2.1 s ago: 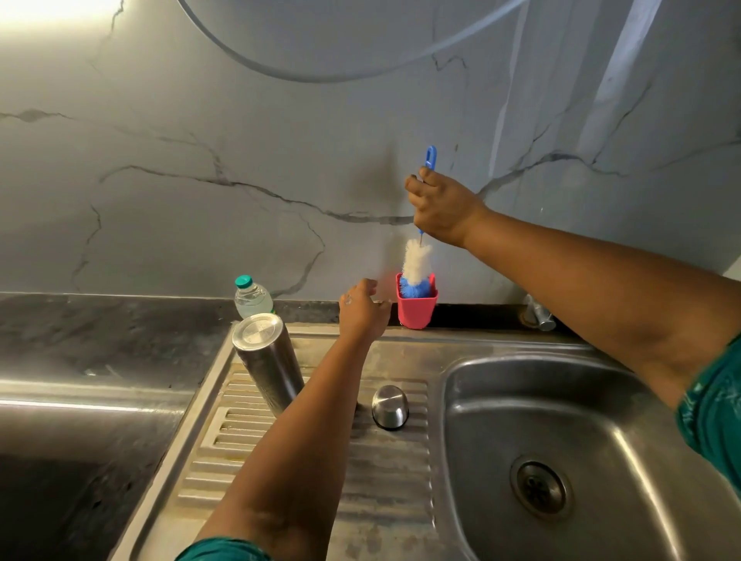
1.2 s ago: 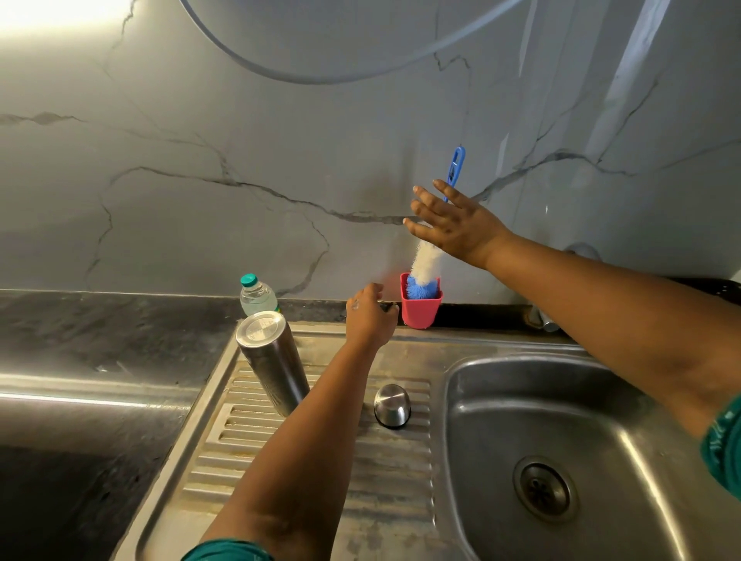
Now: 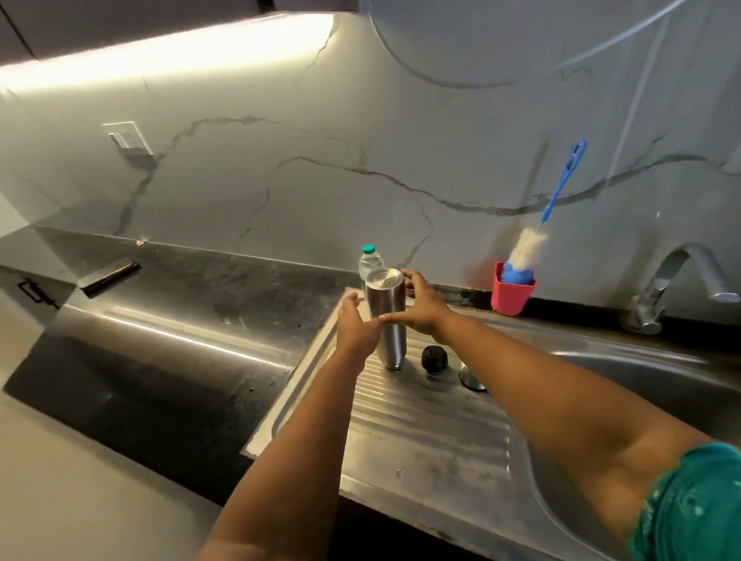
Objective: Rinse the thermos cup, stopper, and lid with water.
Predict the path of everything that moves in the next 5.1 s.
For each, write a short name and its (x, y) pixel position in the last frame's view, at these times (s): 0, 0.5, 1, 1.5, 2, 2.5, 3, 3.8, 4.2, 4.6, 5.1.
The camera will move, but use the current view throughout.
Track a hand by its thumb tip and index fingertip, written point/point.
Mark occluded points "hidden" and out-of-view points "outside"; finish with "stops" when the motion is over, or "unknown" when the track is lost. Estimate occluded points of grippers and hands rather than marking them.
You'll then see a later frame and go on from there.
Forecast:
stainless steel thermos body: (389, 318) (394, 307) (568, 331) (689, 384) (653, 378) (633, 382) (634, 384) (647, 397) (666, 422) (678, 397) (657, 390)
chrome faucet handle: (647, 320) (647, 320) (647, 320) (647, 320) (647, 320) (651, 315) (656, 315) (665, 314) stops
left hand: (384, 319)/(359, 294) (381, 304)/(369, 285) (494, 312)/(469, 323) (638, 355)/(615, 358) (627, 344)/(599, 343) (605, 346)/(583, 343) (607, 349)/(585, 346) (620, 359)/(598, 352) (649, 367)/(624, 356) (646, 354)/(617, 358) (626, 347)/(601, 351)
right hand: (378, 321)/(400, 273) (381, 292)/(411, 265) (634, 320)/(636, 331) outside (718, 351)/outside (659, 306)/(667, 311) (654, 310)/(665, 315) (671, 369)/(656, 343) (655, 416)/(653, 377) (647, 398)/(653, 343) (647, 387)/(664, 343)

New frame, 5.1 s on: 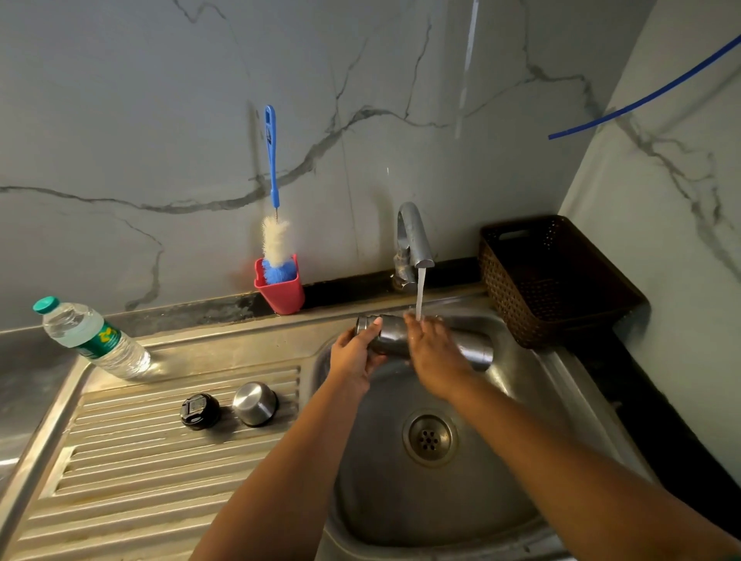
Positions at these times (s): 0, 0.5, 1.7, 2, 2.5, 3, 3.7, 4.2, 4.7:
stainless steel thermos body: (426, 342) (428, 338) (424, 347) (417, 344) (420, 343) (408, 345) (414, 355) (444, 383) (404, 367)
left hand: (381, 324)/(370, 329) (379, 330)/(369, 338) (392, 360)/(384, 336) (383, 346)/(377, 330) (394, 341)/(375, 325) (374, 345)/(361, 325) (395, 326)/(381, 327) (433, 311)/(431, 319) (424, 360)/(398, 345)
right hand: (409, 353)/(413, 305) (412, 361)/(407, 320) (414, 369)/(403, 318) (438, 370)/(433, 320) (420, 368)/(412, 316) (437, 379)/(432, 325) (423, 395)/(432, 347) (429, 409)/(438, 384) (441, 379)/(440, 325)

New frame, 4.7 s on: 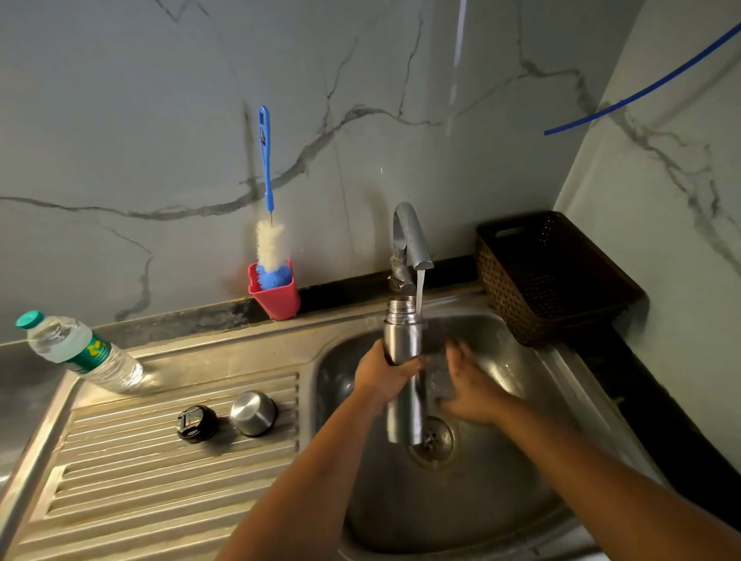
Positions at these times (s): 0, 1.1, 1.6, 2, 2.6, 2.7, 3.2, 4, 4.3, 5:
stainless steel thermos body: (404, 370) (381, 359) (399, 382) (411, 355) (434, 356) (426, 347) (429, 341) (428, 363) (416, 378) (420, 353)
left hand: (424, 362)/(397, 348) (406, 351)/(378, 324) (422, 370)/(396, 350) (420, 333)/(402, 326) (416, 317)/(433, 332) (409, 331)/(421, 341) (445, 320)/(425, 306) (411, 385)/(404, 375) (427, 409)/(407, 374) (426, 379)/(404, 341)
right hand: (442, 381)/(440, 326) (413, 313)/(403, 301) (385, 333)/(396, 325) (402, 349)/(400, 333) (423, 353)/(436, 332) (423, 339)/(428, 334) (433, 336)/(409, 342) (412, 356)/(427, 359) (397, 393)/(422, 353) (400, 364)/(426, 324)

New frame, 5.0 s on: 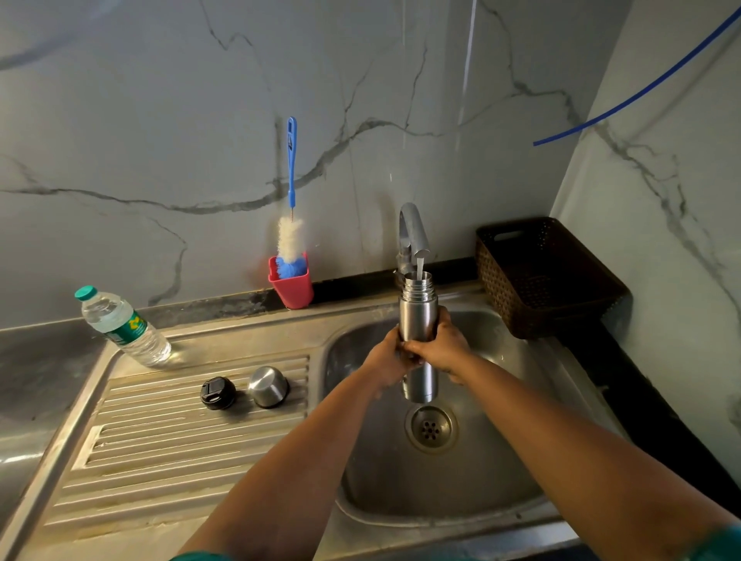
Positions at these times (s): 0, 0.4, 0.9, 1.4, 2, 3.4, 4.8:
stainless steel thermos body: (419, 338) (427, 373) (442, 388) (422, 419) (420, 410) (435, 359) (394, 411)
left hand: (424, 361)/(405, 328) (393, 397)/(398, 369) (376, 385)/(381, 367) (409, 381)/(409, 403) (407, 361)/(411, 385) (382, 350)/(382, 349) (394, 373)/(397, 401)
right hand: (400, 345)/(426, 312) (414, 360)/(448, 338) (424, 385)/(453, 370) (410, 381)/(409, 410) (398, 403)/(413, 378) (417, 365)/(446, 356) (392, 374)/(388, 406)

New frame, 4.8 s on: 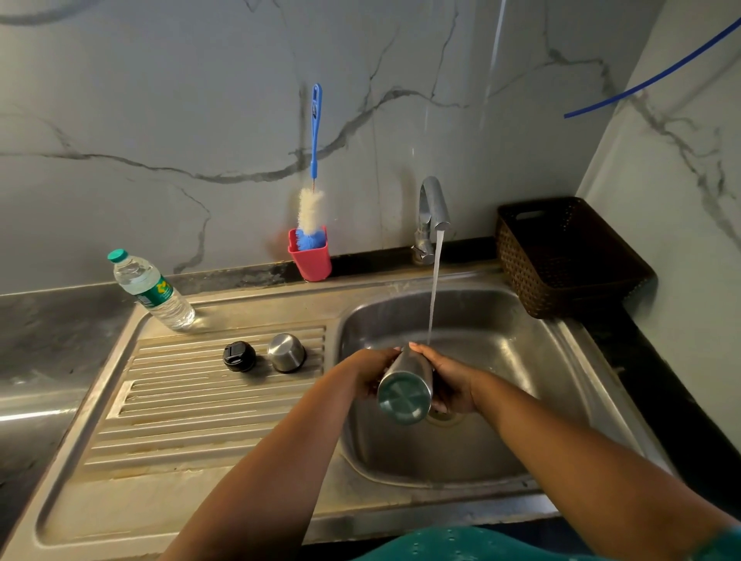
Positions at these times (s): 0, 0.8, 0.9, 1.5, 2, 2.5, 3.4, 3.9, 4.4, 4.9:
stainless steel thermos body: (408, 381) (395, 333) (393, 330) (399, 358) (414, 376) (385, 335) (132, 320) (146, 326) (150, 327) (152, 327)
left hand: (408, 344)/(410, 371) (409, 329)/(383, 303) (408, 329)/(382, 303) (407, 332)/(377, 327) (419, 356)/(414, 376) (368, 320)/(378, 338) (66, 291)/(126, 291) (84, 297)/(134, 302) (79, 310)/(140, 325) (158, 375)/(160, 389)
right hand: (406, 345)/(401, 376) (415, 248)/(427, 252) (420, 244)/(431, 249) (401, 344)/(396, 346) (408, 352)/(403, 381) (383, 310)/(382, 335) (146, 305)/(137, 324) (160, 310)/(158, 323) (177, 310)/(181, 325) (215, 332)/(227, 306)

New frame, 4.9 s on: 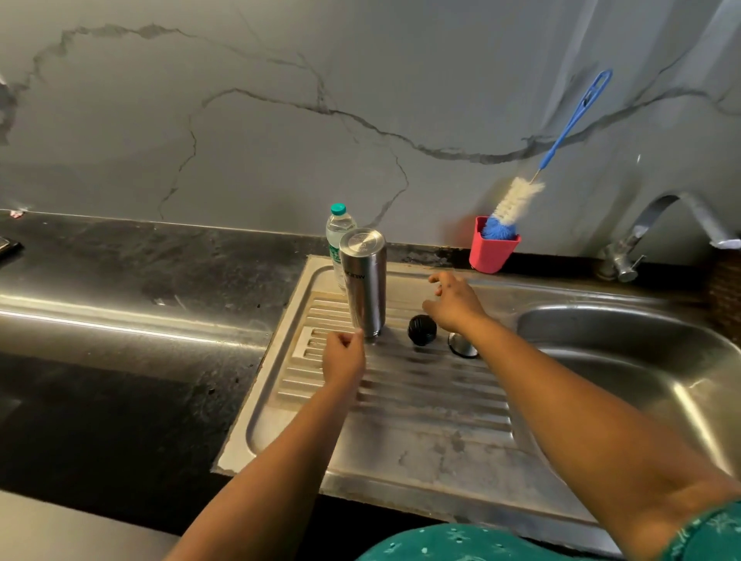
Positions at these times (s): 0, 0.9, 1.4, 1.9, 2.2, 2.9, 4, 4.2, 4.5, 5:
black thermos stopper: (423, 330) (468, 302) (634, 318) (636, 306) (636, 299) (622, 338) (629, 316) (641, 318) (644, 309) (645, 310)
chrome faucet handle: (622, 267) (622, 267) (622, 267) (634, 268) (633, 265) (642, 264) stops
left hand: (358, 330)/(356, 343) (446, 310)/(443, 321) (630, 314)/(639, 329) (637, 295)/(634, 302) (636, 292)/(634, 299) (618, 313)/(628, 322) (628, 305)/(637, 305) (619, 309)/(625, 310) (630, 300)/(641, 301) (626, 291)/(649, 317)
right hand: (423, 302)/(430, 279) (460, 308)/(480, 287) (627, 330)/(651, 312) (645, 267)/(642, 270) (638, 260)/(637, 270) (632, 314)/(616, 308) (634, 330)/(628, 293) (637, 328)/(641, 297) (643, 314)/(645, 286) (644, 320)/(650, 302)

